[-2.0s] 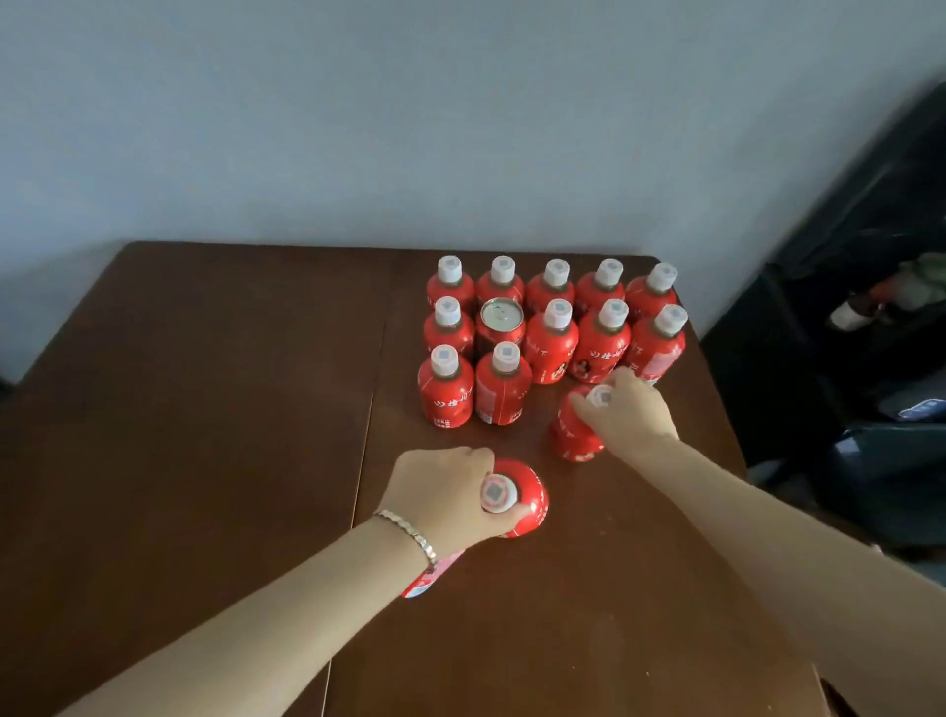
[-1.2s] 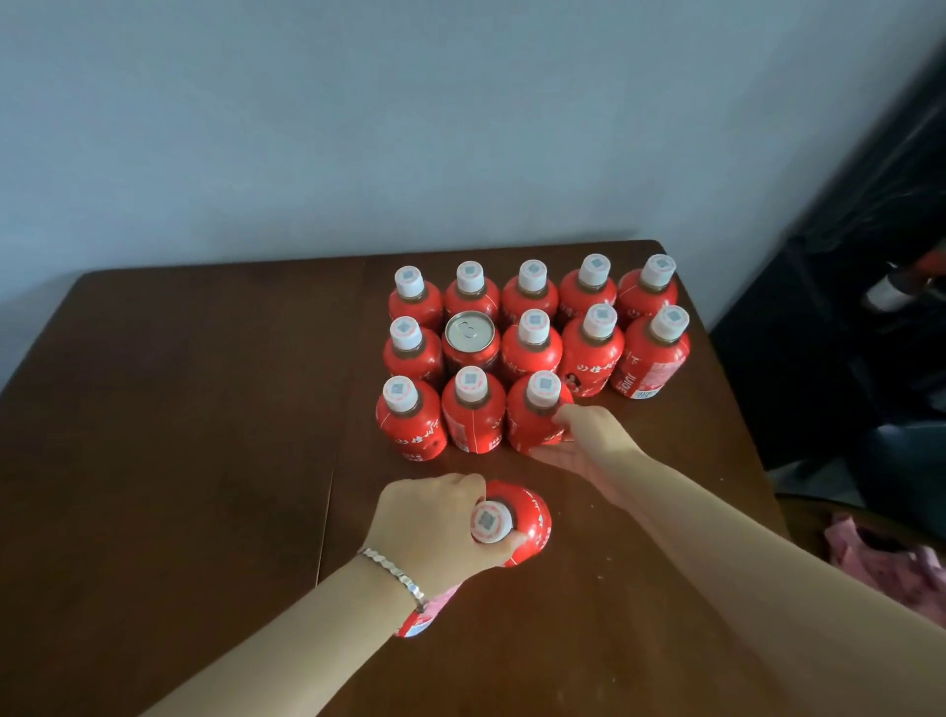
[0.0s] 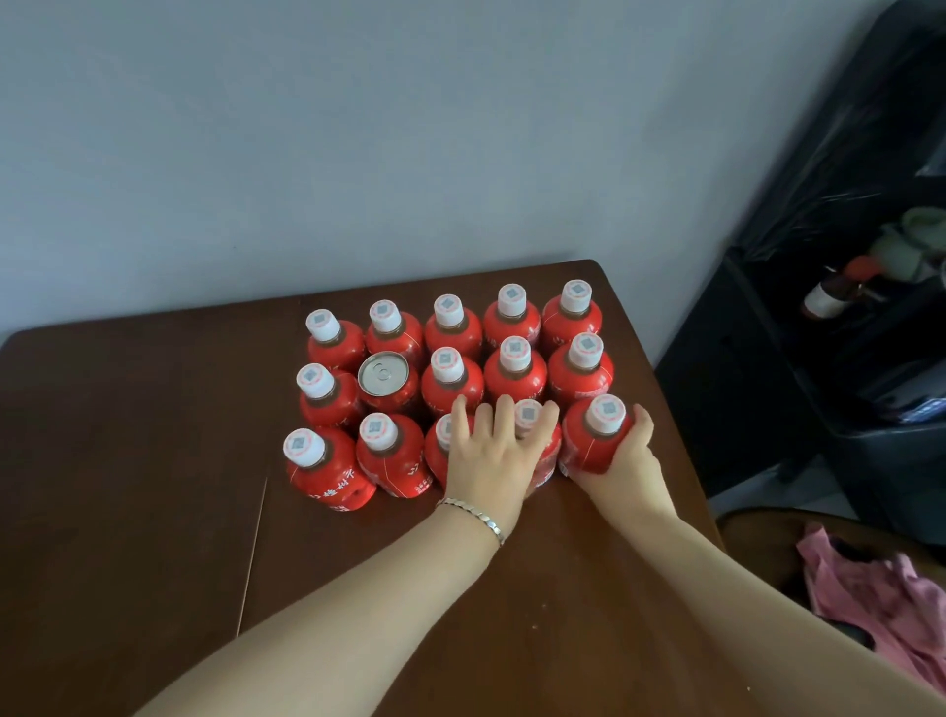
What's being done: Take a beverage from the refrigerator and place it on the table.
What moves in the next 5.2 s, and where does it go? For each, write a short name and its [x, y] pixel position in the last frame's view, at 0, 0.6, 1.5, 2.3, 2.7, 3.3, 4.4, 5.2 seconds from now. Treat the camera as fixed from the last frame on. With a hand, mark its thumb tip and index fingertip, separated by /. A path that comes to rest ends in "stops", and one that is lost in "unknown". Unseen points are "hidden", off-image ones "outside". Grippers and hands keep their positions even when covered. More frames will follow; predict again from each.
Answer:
red juice bottle with white cap: [596, 436] [564, 449] [564, 449] hidden hidden hidden hidden hidden
red juice bottle with white cap: [537, 444] [548, 462] outside hidden hidden hidden hidden hidden
left hand: [517, 496]/[529, 411] [508, 507]/[529, 436] unknown
right hand: [555, 453]/[634, 398] [609, 513]/[611, 490] unknown

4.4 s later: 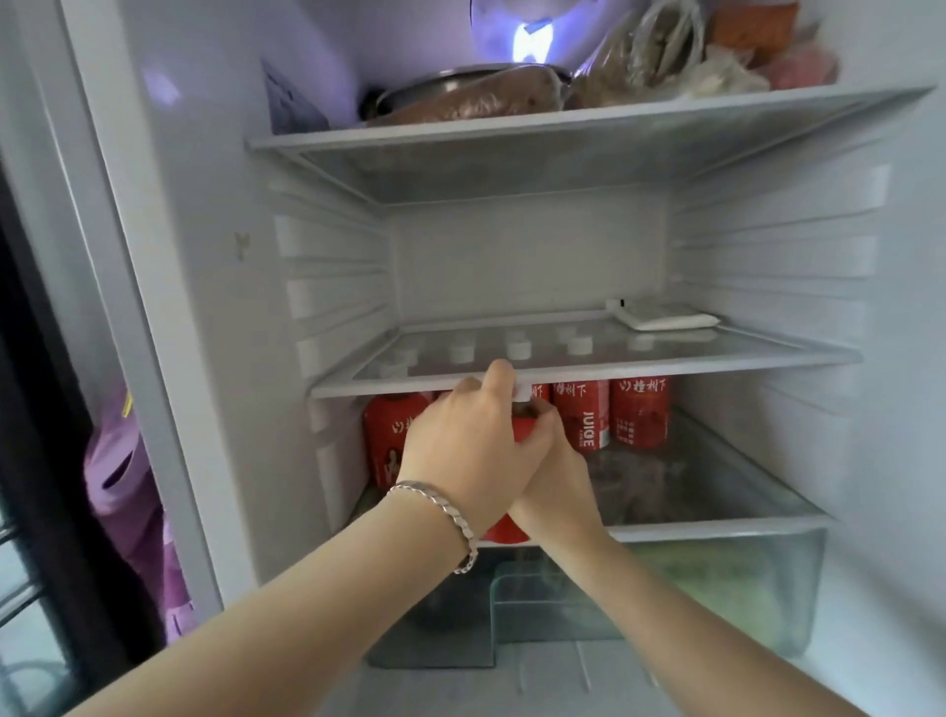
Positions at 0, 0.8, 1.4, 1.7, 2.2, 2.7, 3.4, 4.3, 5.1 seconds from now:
red juice bottle with white cap: [514, 476] [551, 504] [550, 495] [557, 510] [558, 524] [457, 640] [398, 609] [400, 618] outside
red juice bottle with white cap: [640, 408] [640, 408] [645, 404] [679, 453] [667, 472] [578, 561] [516, 530] [514, 528] outside
red juice bottle with white cap: [582, 411] [582, 411] [582, 411] [582, 411] [582, 411] [582, 411] [593, 426] [608, 504] outside
left hand: [550, 393]/[516, 381] [583, 393]/[559, 417] [560, 420]/[545, 436] [598, 400]/[555, 430] [669, 504]/[566, 444] [586, 499]/[521, 496] [528, 464]/[471, 475] [532, 465]/[476, 468] outside
right hand: [466, 446]/[505, 399] [515, 505]/[533, 430] [607, 414]/[669, 387] [625, 466]/[700, 434] [598, 514]/[661, 444] [535, 579]/[542, 469] [555, 440]/[621, 384] [578, 421]/[610, 431] outside

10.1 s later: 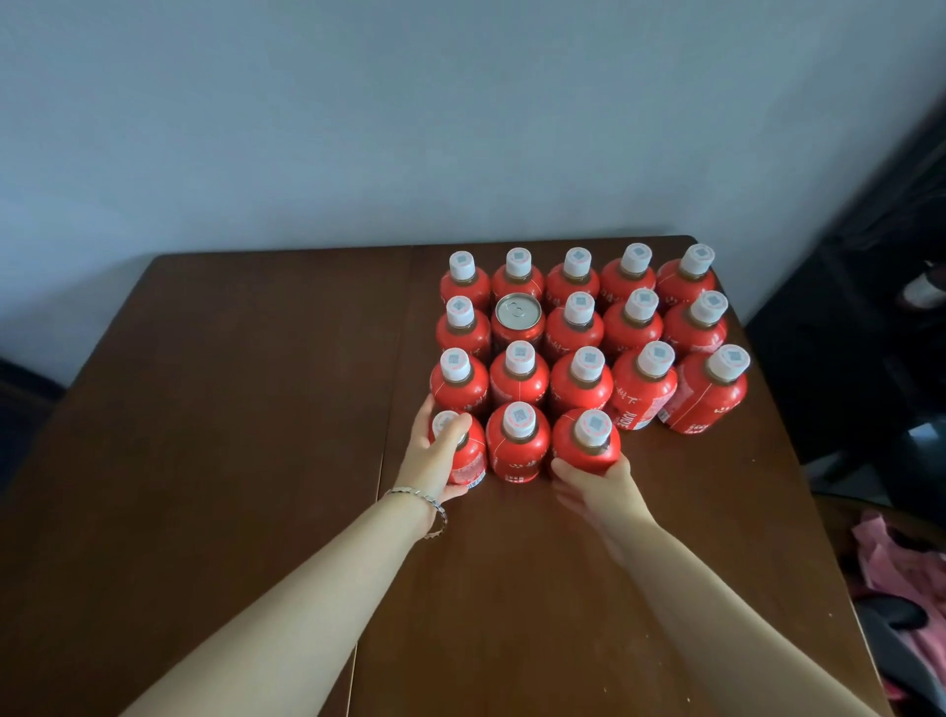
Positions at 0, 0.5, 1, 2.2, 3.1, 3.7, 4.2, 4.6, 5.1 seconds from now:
red juice bottle with white cap: [587, 442] [568, 459] [568, 459] hidden hidden hidden hidden hidden hidden
red juice bottle with white cap: [460, 448] [455, 464] [401, 473] hidden hidden hidden hidden hidden hidden
left hand: [468, 411]/[444, 387] [452, 428]/[392, 432] [565, 561]/[542, 587] unknown
right hand: [550, 471]/[581, 446] [594, 525]/[604, 508] [662, 621]/[674, 584] unknown

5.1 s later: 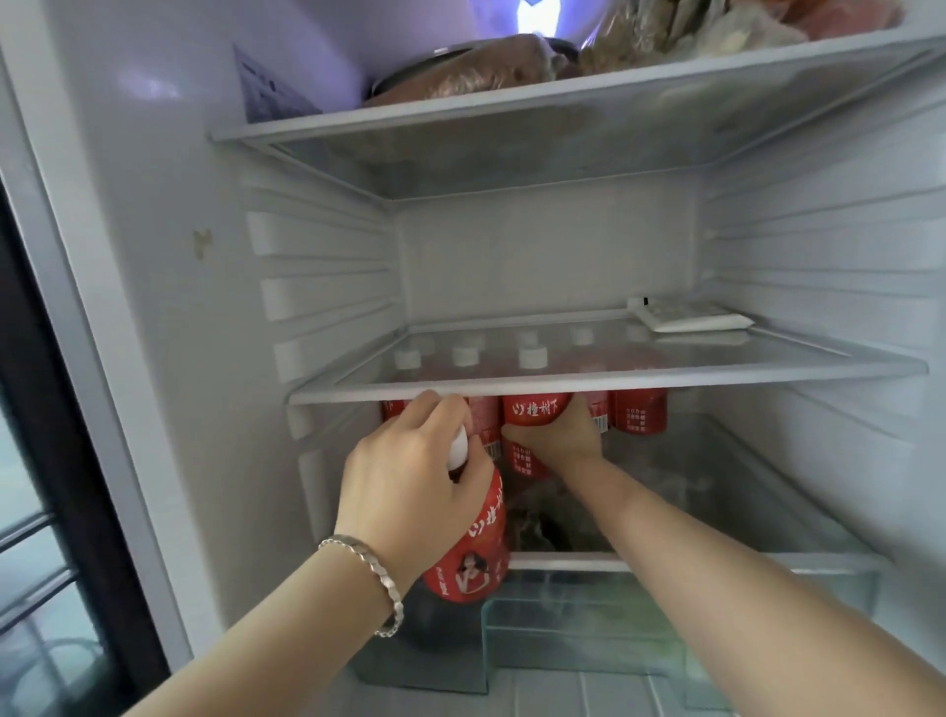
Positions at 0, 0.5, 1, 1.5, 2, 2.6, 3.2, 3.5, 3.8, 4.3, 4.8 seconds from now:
red juice bottle with white cap: [469, 532] [468, 543] [515, 563] [474, 550] [474, 543] [475, 545] [467, 550] [466, 553] [463, 542] outside hidden
red juice bottle with white cap: [535, 426] [618, 492] [608, 477] [605, 500] [601, 488] [602, 492] [598, 496] [596, 496] [587, 486] outside hidden
red juice bottle with white cap: [639, 407] [639, 407] [639, 407] [639, 407] [627, 401] [688, 458] [713, 502] [716, 517] [686, 535] outside hidden
left hand: [478, 440]/[465, 450] [494, 410]/[476, 429] [629, 496]/[579, 415] [607, 462]/[552, 440] [610, 468]/[546, 437] [613, 462]/[557, 439] [611, 464]/[552, 440] [609, 464]/[544, 446] [613, 442]/[544, 434] [515, 706]/[398, 715] unknown
right hand: [499, 427]/[553, 391] [551, 521]/[619, 440] [570, 540]/[613, 421] [673, 428]/[656, 395] [600, 426]/[630, 401] [637, 515]/[701, 440] [695, 401]/[709, 406] [678, 405]/[717, 413] [627, 422]/[679, 434] [526, 623]/[548, 579] unknown

